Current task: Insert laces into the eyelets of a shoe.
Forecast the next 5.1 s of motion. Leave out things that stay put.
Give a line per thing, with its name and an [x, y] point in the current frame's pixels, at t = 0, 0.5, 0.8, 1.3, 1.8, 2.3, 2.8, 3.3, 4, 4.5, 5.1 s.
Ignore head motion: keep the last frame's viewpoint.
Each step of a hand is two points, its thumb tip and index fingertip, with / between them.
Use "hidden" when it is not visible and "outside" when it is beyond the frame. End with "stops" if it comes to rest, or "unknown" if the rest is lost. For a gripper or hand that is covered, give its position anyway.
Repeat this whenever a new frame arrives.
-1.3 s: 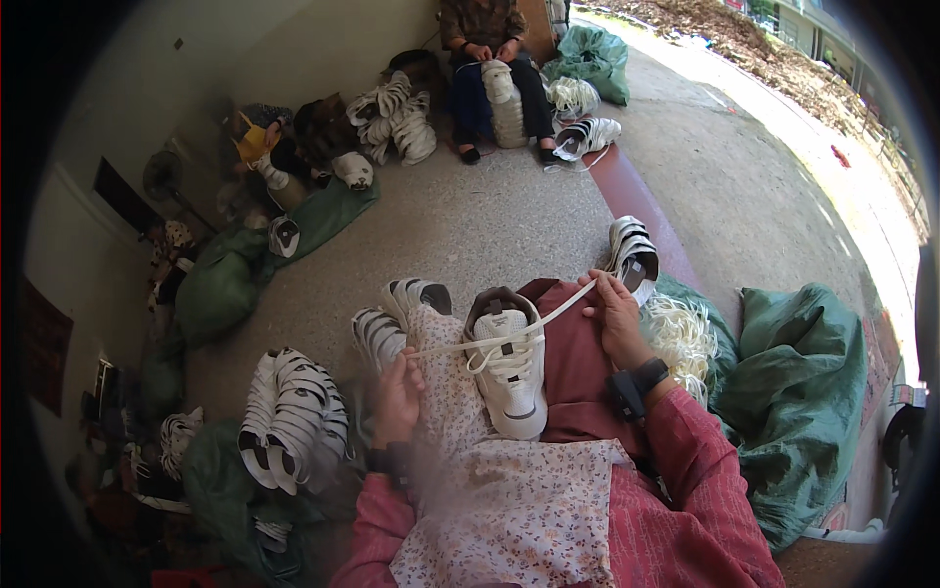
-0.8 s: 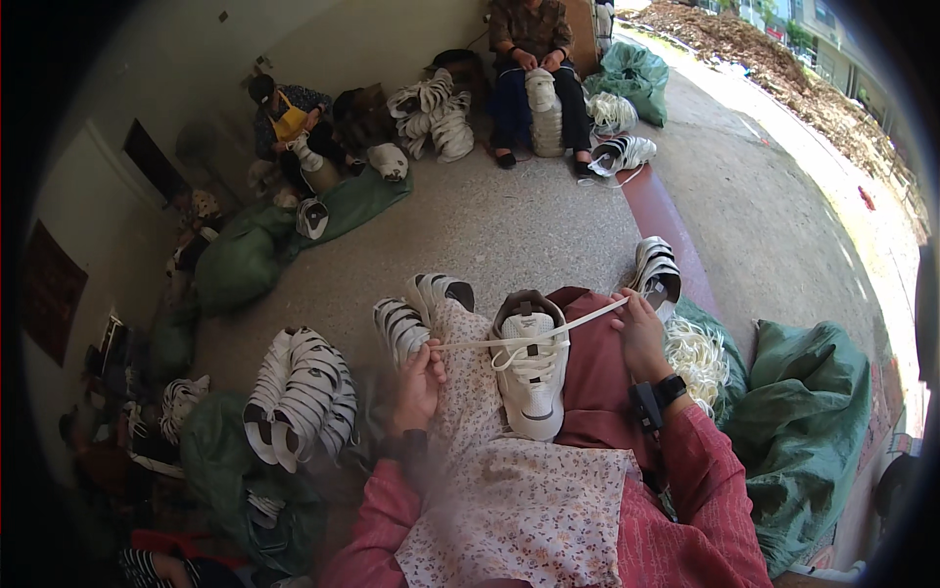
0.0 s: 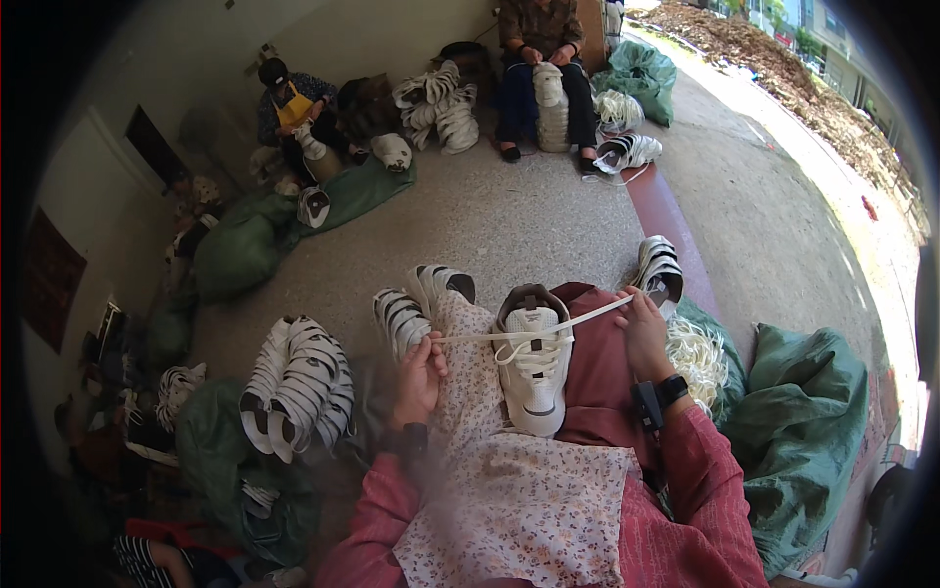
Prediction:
left hand: [425, 338]/[437, 334] [397, 346]/[414, 338] [490, 308]/[483, 287] [553, 331]/[556, 325] [552, 330]/[556, 323] [536, 319]/[531, 316] [484, 322]/[485, 310] [488, 351]/[485, 355] [408, 297]/[427, 294] [378, 314]/[393, 302] [391, 319]/[397, 305]
right hand: [640, 293]/[627, 289] [638, 298]/[623, 296] [589, 325]/[581, 335] [579, 335]/[579, 345] [576, 329]/[579, 345] [614, 289]/[583, 303] [576, 343]/[565, 329] [565, 329]/[563, 323] [566, 323]/[559, 319] [563, 341]/[567, 337] [537, 337]/[532, 333]

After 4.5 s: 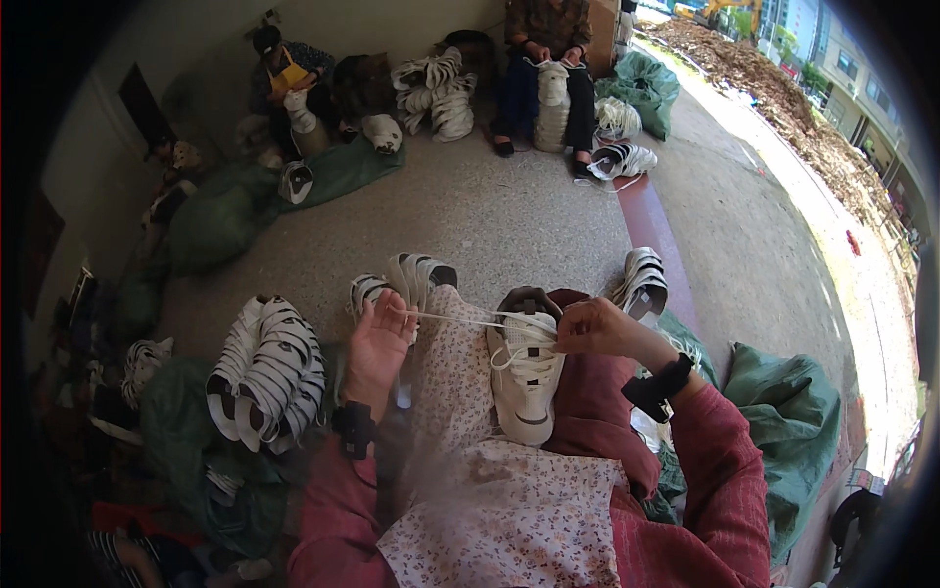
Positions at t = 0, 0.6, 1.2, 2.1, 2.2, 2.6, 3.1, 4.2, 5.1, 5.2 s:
left hand: [366, 304]/[383, 292] [381, 311]/[387, 295] [478, 336]/[477, 334] [493, 333]/[488, 339] [490, 336]/[487, 342] [494, 337]/[491, 340] [507, 348]/[505, 327] [494, 354]/[488, 362] stops
right hand: [561, 349]/[564, 344] [536, 343]/[531, 338] [523, 335]/[520, 330] [513, 341]/[507, 331] [512, 342]/[506, 331] [512, 340]/[506, 329] [508, 335]/[506, 325] [572, 343]/[559, 329] [564, 356]/[564, 342] [567, 360]/[570, 346]

